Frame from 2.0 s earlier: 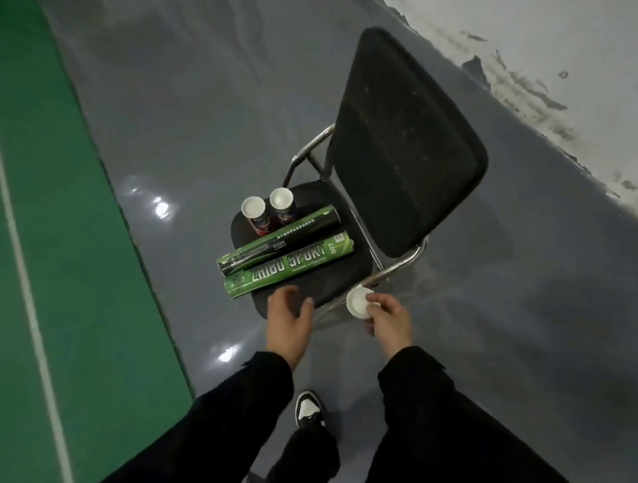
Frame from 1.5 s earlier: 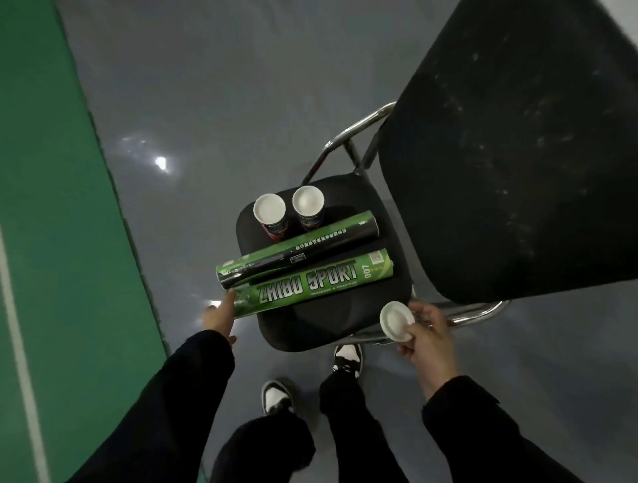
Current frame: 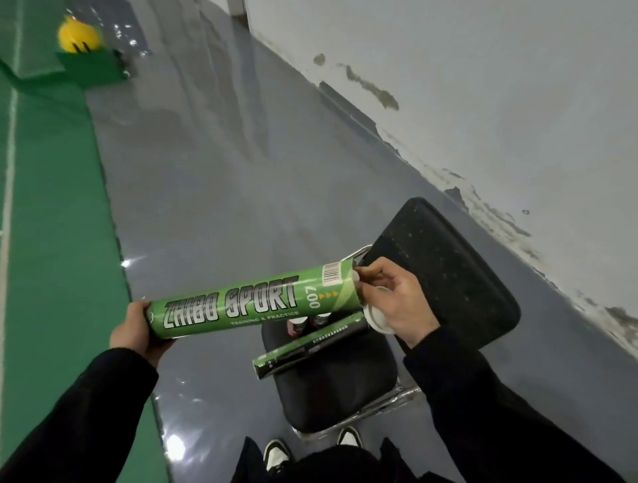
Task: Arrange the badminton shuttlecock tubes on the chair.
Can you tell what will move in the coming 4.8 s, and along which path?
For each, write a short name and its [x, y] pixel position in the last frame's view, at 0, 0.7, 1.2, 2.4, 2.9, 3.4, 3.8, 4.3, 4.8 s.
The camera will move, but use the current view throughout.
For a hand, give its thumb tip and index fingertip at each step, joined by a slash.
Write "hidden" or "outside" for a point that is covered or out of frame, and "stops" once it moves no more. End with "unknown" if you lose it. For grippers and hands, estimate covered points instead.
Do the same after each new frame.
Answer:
green ZHIBO SPORT shuttlecock tube: [253, 302] [249, 290] [256, 295] [313, 309] [313, 315] [324, 324] [329, 319] [322, 328] [328, 350]
white round tube cap: [377, 318] [383, 266] hidden hidden hidden hidden hidden hidden hidden
white round tube cap: hidden hidden hidden hidden hidden hidden [241, 285] [220, 284] [229, 306]
left hand: [151, 300]/[159, 308] [153, 310]/[160, 316] [157, 306]/[164, 313] [166, 285]/[202, 295] [202, 312]/[209, 299] [212, 292]/[231, 292] [215, 279]/[257, 268] [220, 294]/[249, 272] [240, 316]/[251, 290]
right hand: [350, 287]/[358, 282] [381, 219]/[372, 226] [341, 227]/[320, 249] [396, 274]/[379, 277] [400, 286]/[386, 290] [404, 320]/[400, 319] [390, 340]/[378, 338] [377, 358]/[364, 362] [392, 370]/[381, 375]

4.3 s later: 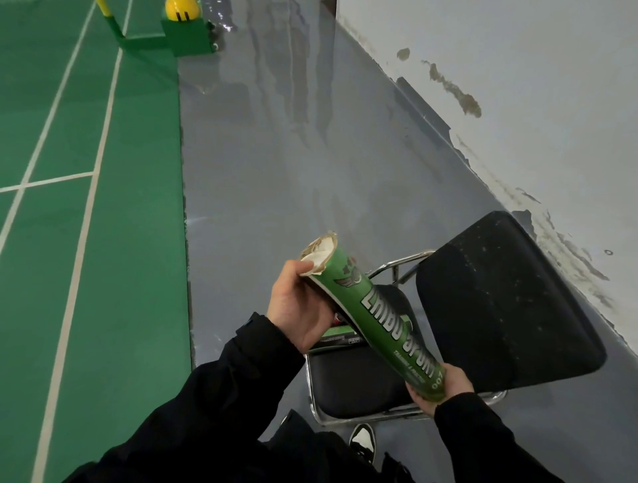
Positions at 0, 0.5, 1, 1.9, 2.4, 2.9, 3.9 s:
green ZHIBO SPORT shuttlecock tube: [381, 322] [382, 344] [395, 331] [399, 325] [395, 320] [395, 305] [339, 301]
white round tube cap: [319, 255] [315, 278] [319, 270] [327, 252] [323, 255] [305, 243] hidden
left hand: [319, 264]/[346, 249] [324, 289]/[337, 267] [320, 283]/[326, 286] [325, 263]/[333, 229] [314, 264]/[329, 263] [314, 255]/[323, 221] [256, 276]/[257, 284]
right hand: [430, 365]/[415, 365] [443, 381]/[428, 383] [473, 358]/[464, 362] [466, 366]/[446, 361] [463, 358]/[445, 357] [474, 332]/[468, 332] [467, 263]/[451, 278]

